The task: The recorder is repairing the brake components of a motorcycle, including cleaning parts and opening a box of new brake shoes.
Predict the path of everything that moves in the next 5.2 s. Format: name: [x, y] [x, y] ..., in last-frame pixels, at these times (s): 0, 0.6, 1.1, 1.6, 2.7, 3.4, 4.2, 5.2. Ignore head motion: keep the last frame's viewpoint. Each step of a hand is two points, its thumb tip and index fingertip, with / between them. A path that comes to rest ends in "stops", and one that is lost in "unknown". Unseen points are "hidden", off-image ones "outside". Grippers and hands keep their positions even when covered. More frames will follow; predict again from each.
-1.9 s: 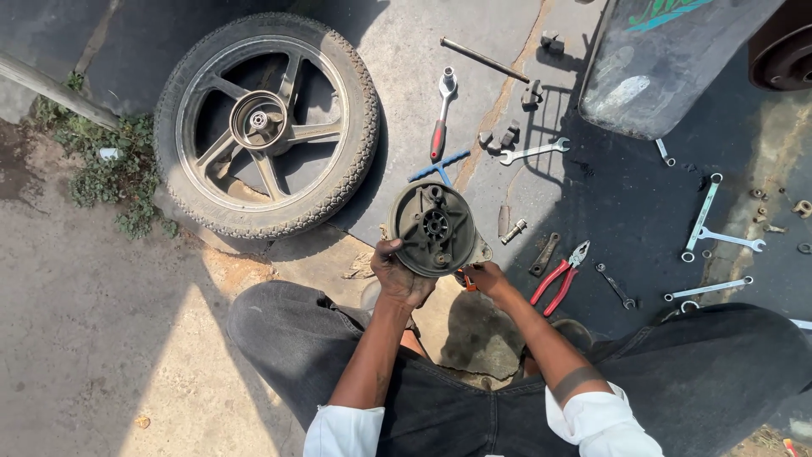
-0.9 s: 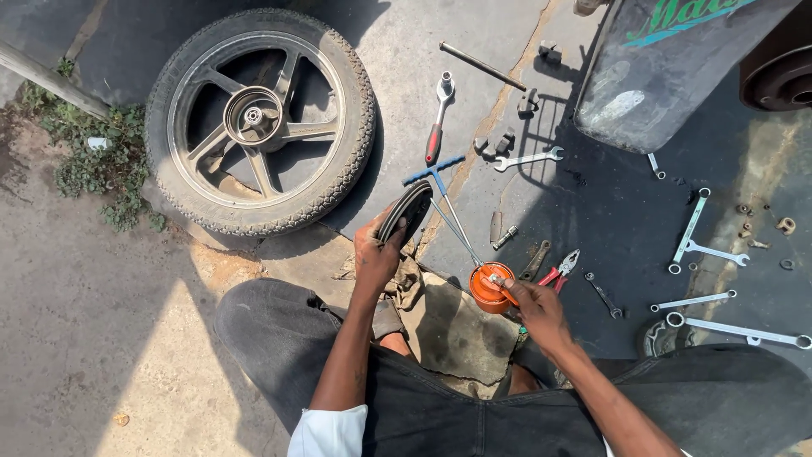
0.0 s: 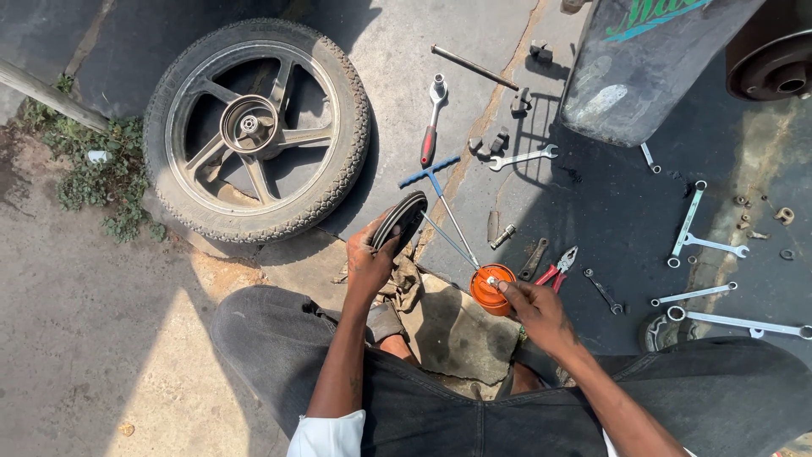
round metal brake backing plate: [398, 223] [400, 224] [403, 226] [409, 227] [413, 239] [447, 248] [483, 266] [483, 277]
orange oil can: [494, 289] [493, 298] [498, 294] [487, 304] [452, 281] [452, 276] [453, 267] [453, 267]
short metal brake cam shaft: [502, 236] [502, 236] [502, 236] [502, 236] [502, 236] [515, 228] [516, 250] [509, 262]
left hand: [398, 229]/[395, 208] [399, 228]/[395, 208] [403, 229]/[398, 209] [408, 230]/[404, 209] [385, 236]/[384, 223] [431, 241]/[432, 229] [480, 269]/[479, 253] [479, 273]/[482, 261]
right hand: [503, 286]/[497, 290] [503, 289]/[499, 301] [511, 287]/[506, 296] [513, 285]/[504, 306] [466, 285]/[468, 279] [517, 242]/[523, 241] [512, 264]/[516, 262] [518, 278]/[515, 257]

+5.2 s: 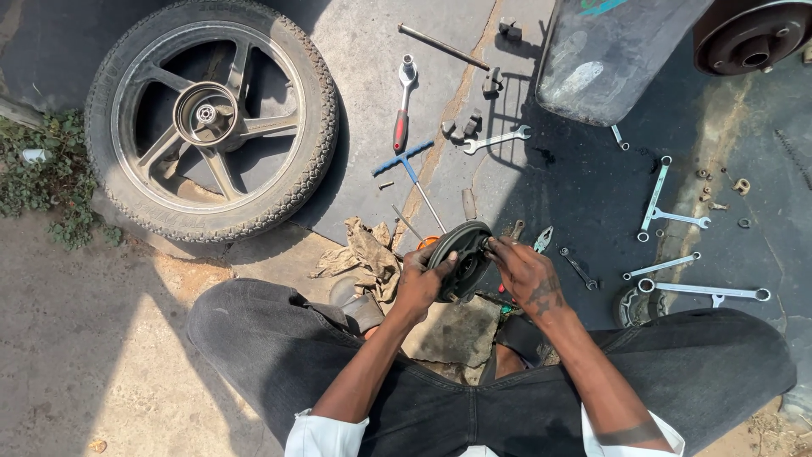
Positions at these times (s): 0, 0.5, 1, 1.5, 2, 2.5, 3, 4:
round metal brake backing plate: [461, 260] [464, 261] [482, 272] [470, 277] [463, 273] [448, 267] [406, 251] [357, 230]
orange oil can: [429, 244] [429, 244] [429, 244] [429, 244] [429, 244] [429, 244] [442, 250] [450, 301]
short metal brake cam shaft: [488, 244] [488, 246] [472, 273] [454, 285] [466, 288] [441, 278] [403, 262] [357, 232]
left hand: [456, 257]/[458, 245] [458, 256]/[455, 239] [435, 258]/[493, 261] [456, 266]/[491, 273] [471, 279]/[460, 245] [428, 246]/[459, 260] [386, 240]/[413, 242] [356, 235]/[327, 205]
right hand: [494, 260]/[491, 239] [492, 255]/[494, 238] [487, 279]/[488, 267] [484, 284]/[488, 260] [482, 288]/[483, 277] [468, 269]/[466, 259] [445, 268]/[456, 258] [472, 293]/[465, 304]

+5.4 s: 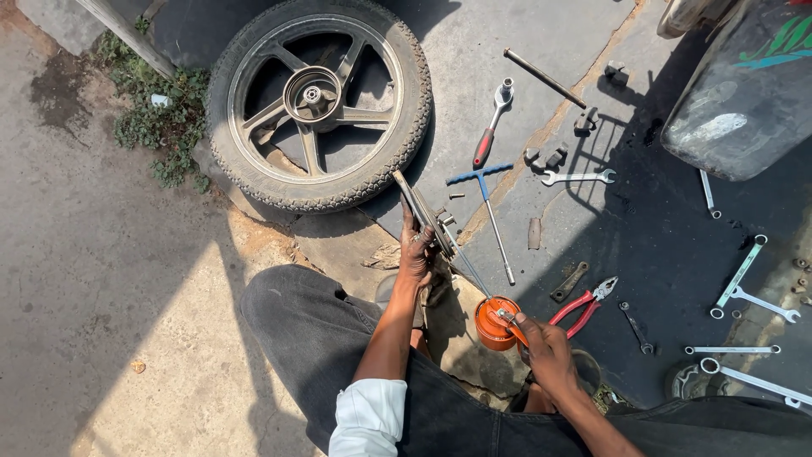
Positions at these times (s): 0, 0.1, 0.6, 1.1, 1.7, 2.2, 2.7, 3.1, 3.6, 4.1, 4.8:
round metal brake backing plate: [430, 222] [431, 222] [432, 231] [452, 243] [495, 277] [440, 234] [452, 241] [459, 256] [502, 285] [517, 289] [516, 290]
orange oil can: [499, 322] [499, 322] [512, 279] [498, 253] [461, 267] [470, 282] [479, 269] [468, 259] stops
short metal brake cam shaft: [447, 220] [449, 221] [450, 226] [466, 247] [512, 279] [450, 229] [463, 238] [481, 268] [520, 287] hidden hidden
left hand: [434, 228]/[408, 195] [435, 228]/[410, 195] [410, 221]/[438, 217] [445, 235]/[460, 238] [494, 256]/[504, 272] [425, 218]/[449, 235] [439, 223]/[457, 235] [455, 235]/[470, 244] [508, 264]/[514, 288] [535, 276]/[532, 284] [532, 277]/[529, 290]
right hand: [522, 318]/[511, 341] [522, 317]/[511, 339] [534, 281]/[521, 294] [502, 267]/[502, 266] [523, 282]/[516, 284] [460, 326]/[454, 296] [466, 291]/[471, 287] [483, 279]/[485, 262] [516, 295]/[519, 283] [538, 301]/[536, 296] [533, 303]/[537, 295]

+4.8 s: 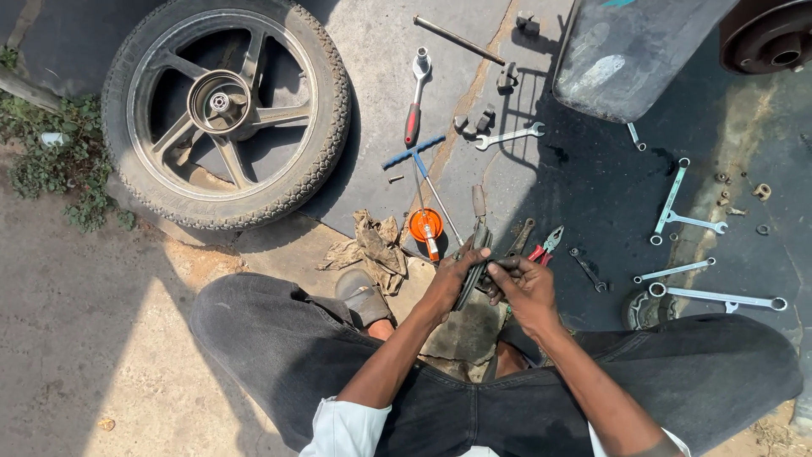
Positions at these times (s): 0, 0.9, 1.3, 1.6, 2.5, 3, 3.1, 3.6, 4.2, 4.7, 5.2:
round metal brake backing plate: [472, 267] [501, 254] [512, 247] [500, 240] [519, 254] stops
dirty beige rag: [370, 250] [370, 250] [370, 250] [370, 250] [377, 257] outside outside outside hidden hidden hidden
left hand: [483, 252]/[485, 262] [501, 255]/[495, 248] [488, 233]/[488, 217] [474, 224]/[473, 209] [353, 236]/[344, 233] outside unknown
right hand: [490, 276]/[493, 267] [504, 254]/[509, 244] [510, 243]/[514, 227] [503, 245]/[509, 229] [462, 292]/[464, 269] unknown

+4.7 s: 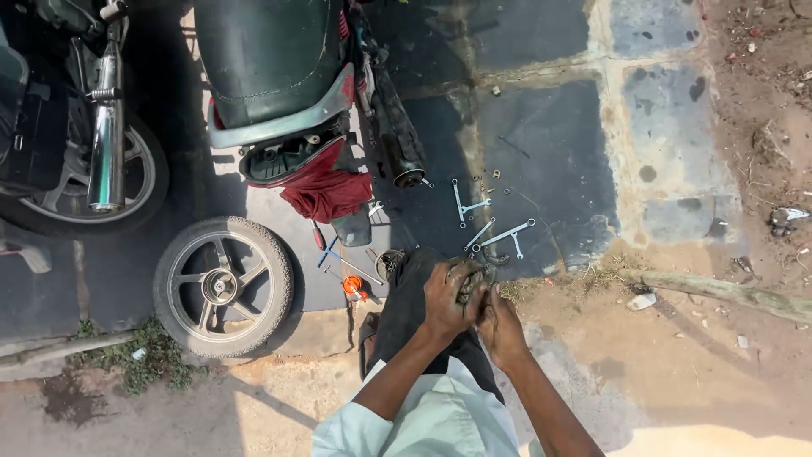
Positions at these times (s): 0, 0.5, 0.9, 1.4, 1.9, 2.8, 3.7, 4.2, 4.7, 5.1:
dirty beige rag: [471, 284] [503, 202] [458, 68] [404, 28] outside outside outside hidden hidden hidden
left hand: [490, 287]/[475, 267] [474, 154]/[490, 164] [439, 58]/[450, 64] [383, 22]/[388, 29] outside outside outside outside outside outside
right hand: [492, 287]/[470, 289] [522, 196]/[505, 190] [471, 70]/[454, 54] [422, 16]/[408, 14] outside outside outside outside outside outside

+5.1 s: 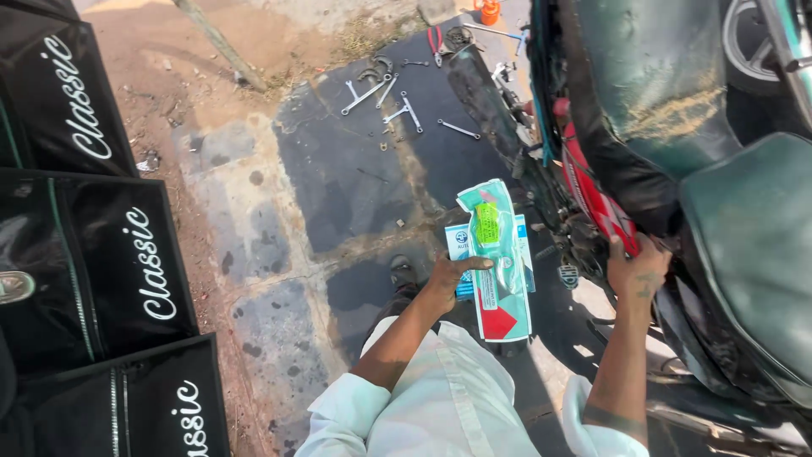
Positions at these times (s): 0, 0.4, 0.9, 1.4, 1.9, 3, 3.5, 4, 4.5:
blue and white brake shoe box: [463, 258] [430, 270] [308, 167] outside outside outside outside outside outside
teal and red plastic parts packet: [497, 261] [458, 277] [342, 172] [274, 36] [308, 112] [395, 64] hidden hidden hidden
left hand: [488, 266]/[488, 248] [449, 264]/[444, 249] [322, 153]/[329, 161] outside outside outside outside outside outside
right hand: [607, 239]/[625, 233] [461, 266]/[462, 252] [329, 172]/[346, 154] [252, 25]/[265, 30] [310, 102]/[314, 111] outside outside outside outside/[446, 12]

